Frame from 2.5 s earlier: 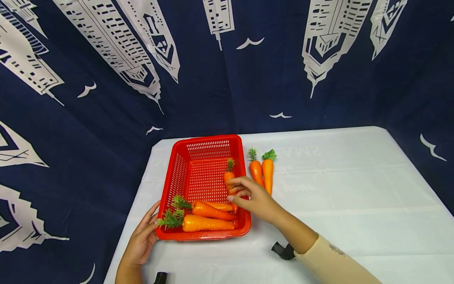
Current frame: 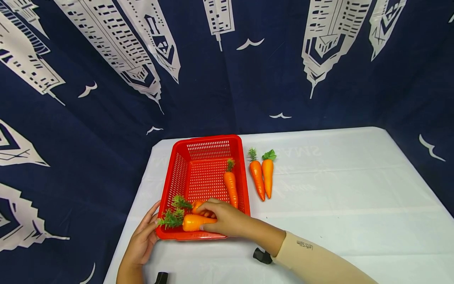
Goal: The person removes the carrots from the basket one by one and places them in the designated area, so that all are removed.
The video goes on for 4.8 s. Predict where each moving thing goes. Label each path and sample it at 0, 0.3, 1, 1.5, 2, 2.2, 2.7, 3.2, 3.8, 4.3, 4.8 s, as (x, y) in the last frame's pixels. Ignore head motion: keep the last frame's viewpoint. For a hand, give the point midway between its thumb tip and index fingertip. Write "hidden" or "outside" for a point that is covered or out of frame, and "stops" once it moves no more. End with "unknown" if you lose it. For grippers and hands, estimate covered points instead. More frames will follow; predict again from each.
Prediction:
light orange carrot with green leaves: (199, 222) (200, 222) (200, 222) (199, 221) (200, 218) (200, 216) (201, 211) (204, 204) (209, 198) (216, 194) (223, 188)
right hand: (203, 222) (202, 223) (203, 222) (203, 222) (203, 217) (204, 215) (204, 211) (208, 204) (215, 197) (222, 193) (229, 187)

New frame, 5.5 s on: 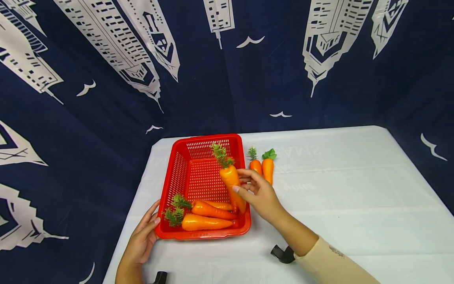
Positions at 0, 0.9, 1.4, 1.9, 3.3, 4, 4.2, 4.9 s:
light orange carrot with green leaves: (233, 185) (251, 175) (259, 173) (266, 173) (277, 173) (276, 173) (272, 174) (270, 174)
right hand: (240, 180) (257, 170) (266, 167) (272, 166) (285, 166) (285, 165) (283, 167) (279, 170)

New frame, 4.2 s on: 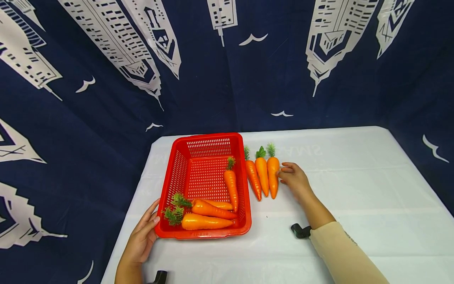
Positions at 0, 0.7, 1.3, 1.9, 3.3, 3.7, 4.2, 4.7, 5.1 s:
right hand: (284, 167) (280, 170) (282, 169) (283, 164) (265, 167) (259, 170) (248, 180) (237, 191) (228, 197)

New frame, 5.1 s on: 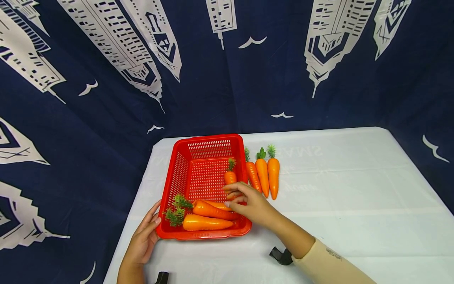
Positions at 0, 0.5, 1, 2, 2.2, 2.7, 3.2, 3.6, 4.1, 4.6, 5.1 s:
dark orange carrot with green leaves: (210, 211) (210, 211) (210, 211) (210, 211) (210, 211) (204, 209) (204, 208) (204, 209) (204, 209) (204, 207) (204, 201)
right hand: (229, 197) (221, 202) (215, 203) (207, 207) (207, 208) (206, 208) (207, 209) (208, 209) (208, 208) (206, 206) (205, 200)

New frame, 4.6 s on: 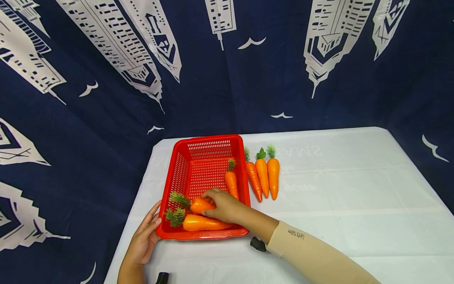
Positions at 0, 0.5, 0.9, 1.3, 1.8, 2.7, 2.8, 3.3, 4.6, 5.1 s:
dark orange carrot with green leaves: (204, 207) (203, 201) (204, 197) (206, 195) (208, 191) (214, 186) (216, 186) (227, 176) (254, 165) (262, 166)
right hand: (206, 206) (205, 200) (205, 195) (207, 191) (211, 187) (218, 179) (219, 178) (232, 168) (260, 156) (268, 157)

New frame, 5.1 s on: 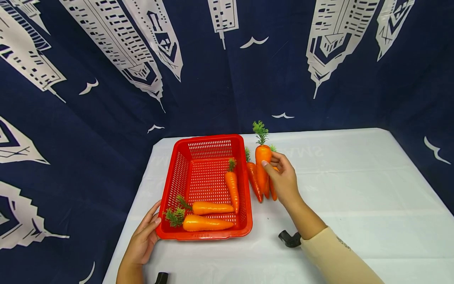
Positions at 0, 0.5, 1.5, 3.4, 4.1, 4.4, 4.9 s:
dark orange carrot with green leaves: (263, 166) (273, 167) (282, 171) (285, 175) stops
right hand: (270, 157) (280, 158) (290, 162) (294, 168) stops

